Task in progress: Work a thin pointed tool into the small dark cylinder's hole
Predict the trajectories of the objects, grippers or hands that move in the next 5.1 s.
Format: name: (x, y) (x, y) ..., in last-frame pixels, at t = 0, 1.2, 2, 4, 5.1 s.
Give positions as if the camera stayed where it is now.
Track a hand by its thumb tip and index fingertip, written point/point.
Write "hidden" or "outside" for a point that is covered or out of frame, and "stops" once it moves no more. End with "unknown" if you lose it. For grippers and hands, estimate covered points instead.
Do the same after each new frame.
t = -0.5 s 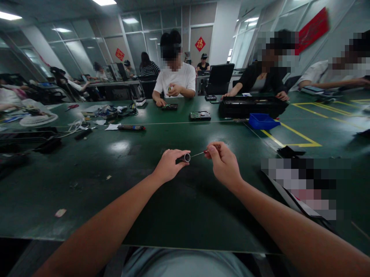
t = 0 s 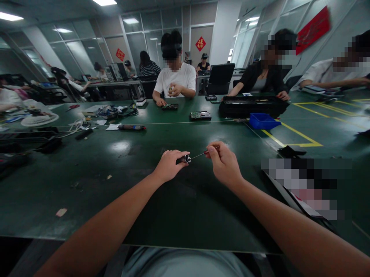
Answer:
small dark cylinder with silver rim: hidden hidden hidden (37, 168) (183, 161)
left hand: (187, 163)/(190, 153) (189, 164)/(190, 158) (153, 136)/(156, 135) (38, 161)/(33, 159) (186, 167)/(191, 158)

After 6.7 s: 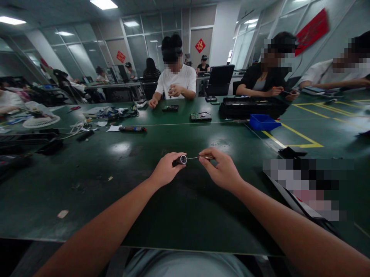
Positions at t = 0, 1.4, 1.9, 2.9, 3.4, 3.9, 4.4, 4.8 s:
right hand: (201, 159)/(199, 157) (211, 145)/(206, 149) (210, 146)/(207, 149) (201, 156)/(201, 157) (203, 155)/(198, 152) (206, 148)/(202, 152) (211, 144)/(208, 149) (207, 148)/(204, 151)

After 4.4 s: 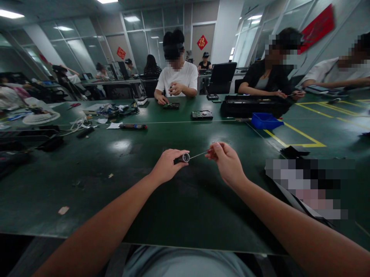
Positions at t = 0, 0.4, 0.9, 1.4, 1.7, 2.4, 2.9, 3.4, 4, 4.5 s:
right hand: (213, 143)/(210, 147) (209, 146)/(206, 149) (202, 154)/(203, 155) (206, 150)/(202, 151) (207, 152)/(201, 154) (216, 141)/(212, 148) (211, 146)/(207, 149) (208, 151)/(205, 154) (207, 150)/(202, 149) (207, 150)/(205, 147)

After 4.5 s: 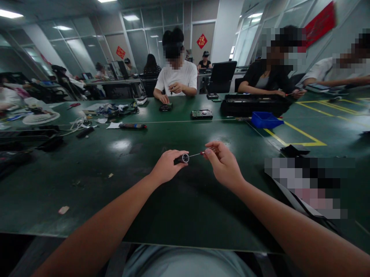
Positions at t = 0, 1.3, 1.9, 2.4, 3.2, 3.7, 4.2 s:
thin red-handled screwdriver: (203, 153) (202, 154) (204, 153) (207, 153) (205, 153) (209, 151) (210, 150)
small dark cylinder with silver rim: (182, 159) (183, 159) (182, 159) (181, 157) (184, 160) (173, 148) (191, 160)
small dark connector insert: hidden hidden hidden hidden (191, 162) (197, 166) (198, 165)
left hand: (187, 164)/(189, 154) (188, 164)/(190, 153) (187, 164)/(190, 153) (185, 161)/(188, 151) (186, 165)/(190, 155) (180, 145)/(181, 144) (197, 163)/(198, 163)
right hand: (207, 149)/(204, 146) (203, 150)/(205, 155) (208, 149)/(205, 147) (214, 141)/(210, 147) (207, 147)/(205, 150) (211, 145)/(209, 148) (213, 144)/(210, 147)

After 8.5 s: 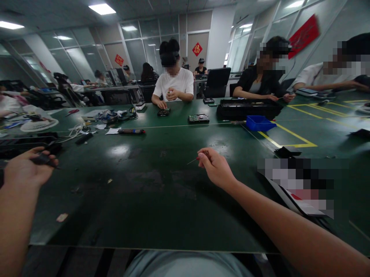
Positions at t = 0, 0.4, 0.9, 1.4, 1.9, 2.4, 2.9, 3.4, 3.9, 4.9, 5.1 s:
thin red-handled screwdriver: (198, 158) (200, 158) (202, 159) (202, 163) (205, 156) (204, 155) (202, 158) (203, 158) (204, 158) (206, 154) (205, 153)
small dark cylinder with silver rim: (42, 160) (119, 143) (189, 167) (186, 165) (184, 162) stops
left hand: (47, 154)/(44, 151) (120, 136)/(121, 129) (190, 167)/(198, 161) (187, 169)/(193, 162) (187, 166)/(190, 155) stops
right hand: (200, 154)/(198, 156) (201, 154)/(198, 156) (202, 153)/(201, 152) (201, 153)/(204, 161) (210, 149)/(206, 148) (208, 150)/(206, 152) (201, 155)/(207, 160) (206, 156)/(201, 155) (212, 151)/(203, 151) (213, 144)/(209, 149) (210, 145)/(207, 149)

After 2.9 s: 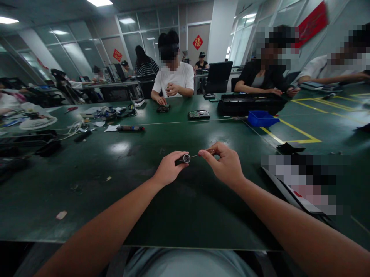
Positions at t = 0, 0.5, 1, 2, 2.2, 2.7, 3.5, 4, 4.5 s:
right hand: (200, 151)/(206, 157) (206, 153)/(200, 152) (211, 147)/(202, 148) (213, 140)/(209, 145) (210, 141)/(206, 145) (201, 149)/(206, 157) (204, 148)/(198, 149) (203, 149)/(198, 154) (202, 150)/(199, 149)

